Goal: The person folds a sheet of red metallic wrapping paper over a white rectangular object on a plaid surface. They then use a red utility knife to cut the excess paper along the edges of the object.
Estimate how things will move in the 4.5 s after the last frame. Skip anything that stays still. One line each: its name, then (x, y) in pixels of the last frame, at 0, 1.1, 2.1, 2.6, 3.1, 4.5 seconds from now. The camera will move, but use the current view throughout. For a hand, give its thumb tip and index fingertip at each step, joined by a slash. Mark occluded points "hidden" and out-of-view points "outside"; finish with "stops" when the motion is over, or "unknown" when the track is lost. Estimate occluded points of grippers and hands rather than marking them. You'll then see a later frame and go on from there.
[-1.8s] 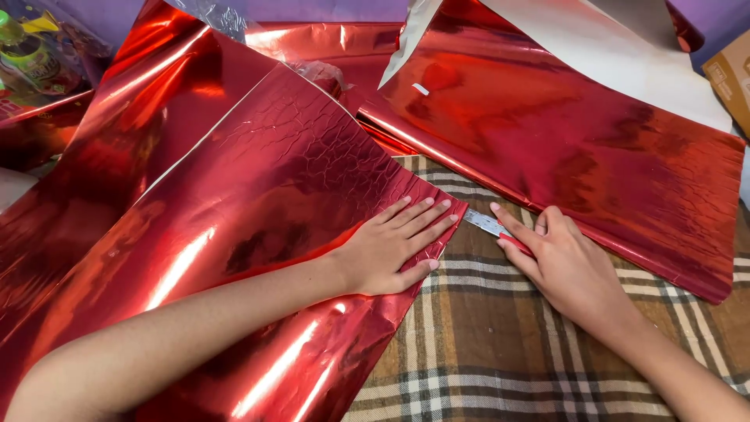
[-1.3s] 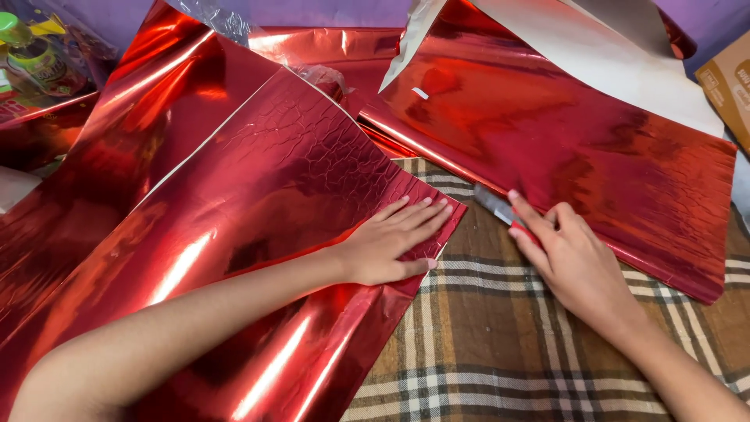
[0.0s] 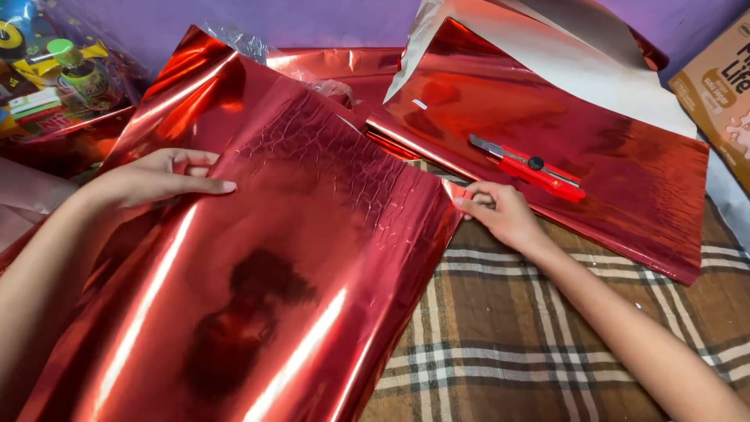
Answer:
smaller red metallic paper sheet: (270, 275) (477, 260) (488, 162) (481, 164) (469, 168) (473, 259)
large red metallic paper sheet with white back: (176, 123) (182, 197) (202, 169) stops
left hand: (228, 190)/(228, 162) (71, 112)/(84, 83) (479, 268)/(496, 238) unknown
right hand: (456, 202)/(461, 207) (647, 104)/(650, 106) (657, 88)/(646, 39) unknown

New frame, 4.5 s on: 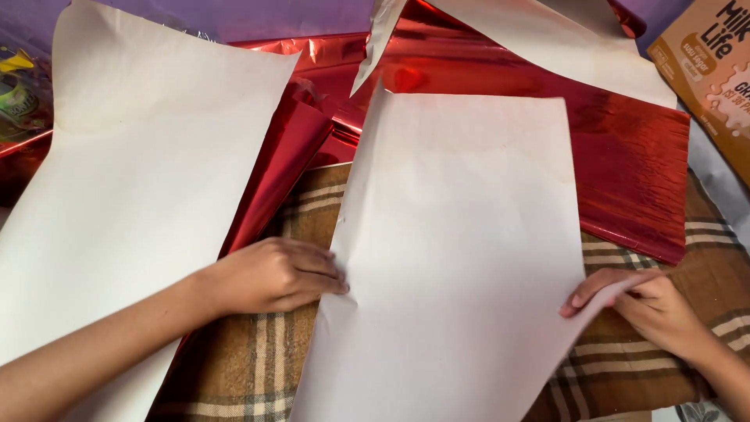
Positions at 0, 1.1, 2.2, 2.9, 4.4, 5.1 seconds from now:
smaller red metallic paper sheet: (451, 264) (442, 255) (453, 262) (458, 269) (466, 248) (468, 245)
left hand: (326, 291)/(347, 288) (383, 189)/(392, 144) (359, 185)/(346, 176) (351, 171)/(353, 159) (352, 151)/(359, 143) (354, 150)/(358, 141)
right hand: (599, 287)/(577, 307) (552, 236)/(569, 178) (396, 354)/(385, 316) (391, 417)/(370, 372) (393, 390)/(377, 351) (395, 389)/(377, 349)

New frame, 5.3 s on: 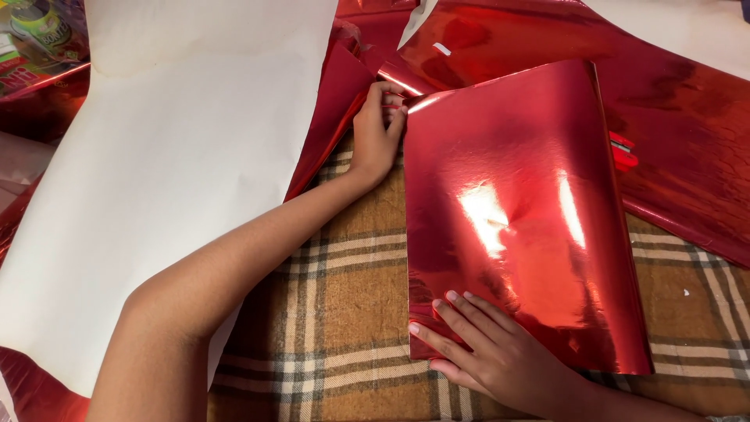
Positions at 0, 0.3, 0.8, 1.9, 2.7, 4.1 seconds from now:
smaller red metallic paper sheet: (521, 223) (523, 232) (513, 248) (513, 243) (511, 246) (503, 252)
left hand: (400, 109)/(400, 94) (402, 114)/(404, 83) (388, 140)/(396, 128) (407, 159)/(395, 153) (421, 226)/(409, 140) (403, 277)/(414, 148)
right hand: (430, 367)/(416, 328) (429, 372)/(417, 331) (429, 384)/(423, 351) (447, 376)/(419, 346) (443, 375)/(418, 347) (610, 329)/(588, 280)

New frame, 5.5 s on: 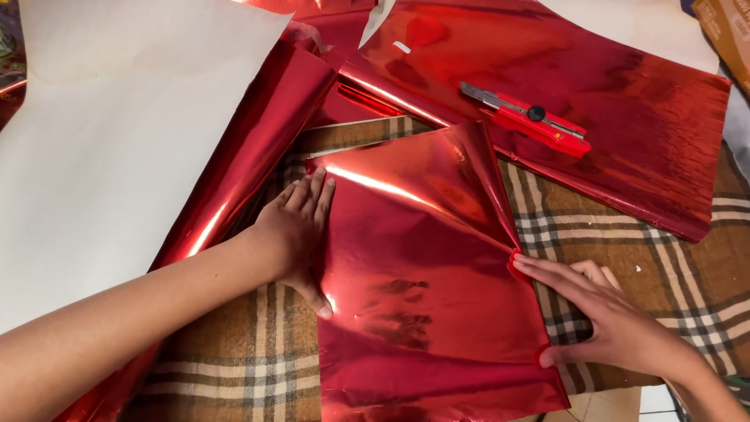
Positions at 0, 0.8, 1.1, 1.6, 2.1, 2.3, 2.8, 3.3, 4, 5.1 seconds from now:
smaller red metallic paper sheet: (428, 281) (419, 276) (420, 278) (402, 287) (396, 291) (397, 289) (415, 286) (438, 301) (410, 271) (491, 288)
left hand: (325, 323)/(335, 183) (317, 327)/(330, 186) (316, 328)/(329, 186) (299, 343)/(310, 197) (299, 350)/(306, 212) (307, 349)/(298, 205) (314, 335)/(294, 192) (322, 200)/(319, 176) (308, 137)/(312, 126) (390, 395)/(396, 397)
right hand: (535, 361)/(515, 266) (525, 281)/(508, 230) (519, 278)/(494, 200) (489, 242)/(466, 182) (478, 234)/(449, 149) (478, 241)/(450, 154) (488, 244)/(461, 157) (399, 189)/(406, 166) (505, 167)/(507, 145) (581, 226)/(564, 238)

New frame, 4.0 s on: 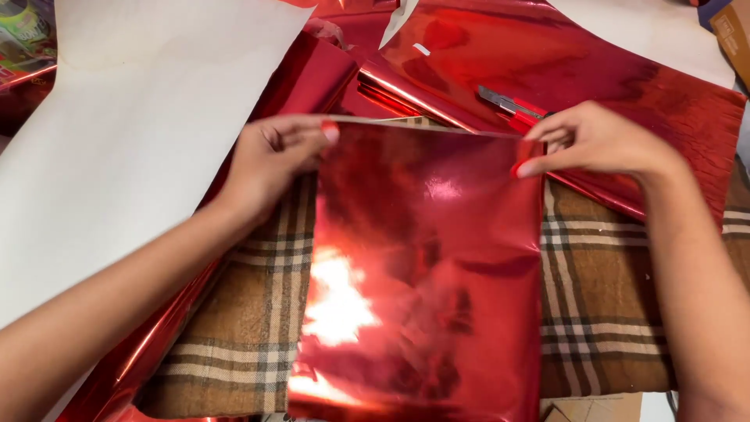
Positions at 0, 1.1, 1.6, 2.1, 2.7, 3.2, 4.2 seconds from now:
smaller red metallic paper sheet: (424, 270) (502, 291) (480, 284) (457, 238) (433, 224) (429, 223) (436, 220)
left hand: (333, 134)/(336, 124) (402, 389)/(408, 391) (347, 280)/(364, 250) (308, 280)/(350, 257) (317, 317)/(329, 279) (319, 326)/(352, 269) (288, 324)/(307, 318)
right hand: (522, 172)/(524, 150) (595, 233)/(577, 244) (479, 341)/(448, 268) (537, 360)/(509, 315) (571, 311)/(549, 281) (578, 316)/(554, 287) (582, 324)/(559, 295)

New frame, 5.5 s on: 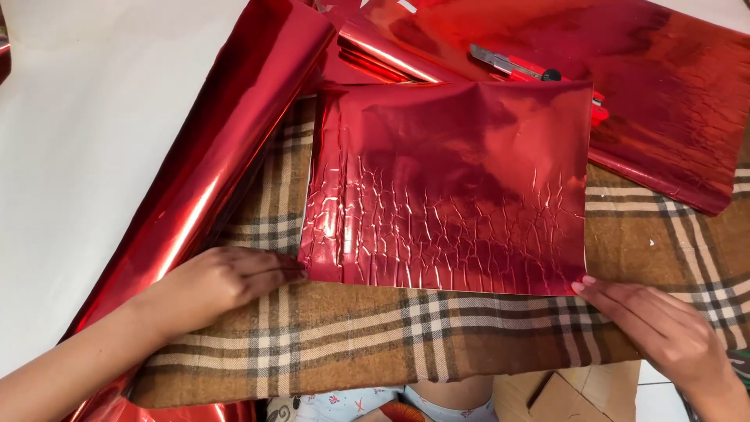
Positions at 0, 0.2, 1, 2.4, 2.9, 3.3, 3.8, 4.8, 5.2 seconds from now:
smaller red metallic paper sheet: (448, 188) (448, 189) (451, 196) (453, 198) (449, 201) (448, 214) (447, 233) (446, 254) (448, 256)
left hand: (273, 288)/(291, 278) (272, 283)/(287, 278) (284, 274)/(343, 260) (326, 283)/(406, 199) (354, 215)/(394, 209) (331, 201)/(404, 172) (351, 262)/(406, 167) (356, 284)/(410, 166) (379, 239)/(409, 149)
right hand: (603, 304)/(589, 286) (608, 306)/(593, 290) (592, 321)/(571, 296) (560, 273)/(515, 198) (530, 223)/(511, 199) (526, 229)/(501, 166) (522, 246)/(496, 168) (518, 222)/(497, 164) (510, 204)/(491, 155)

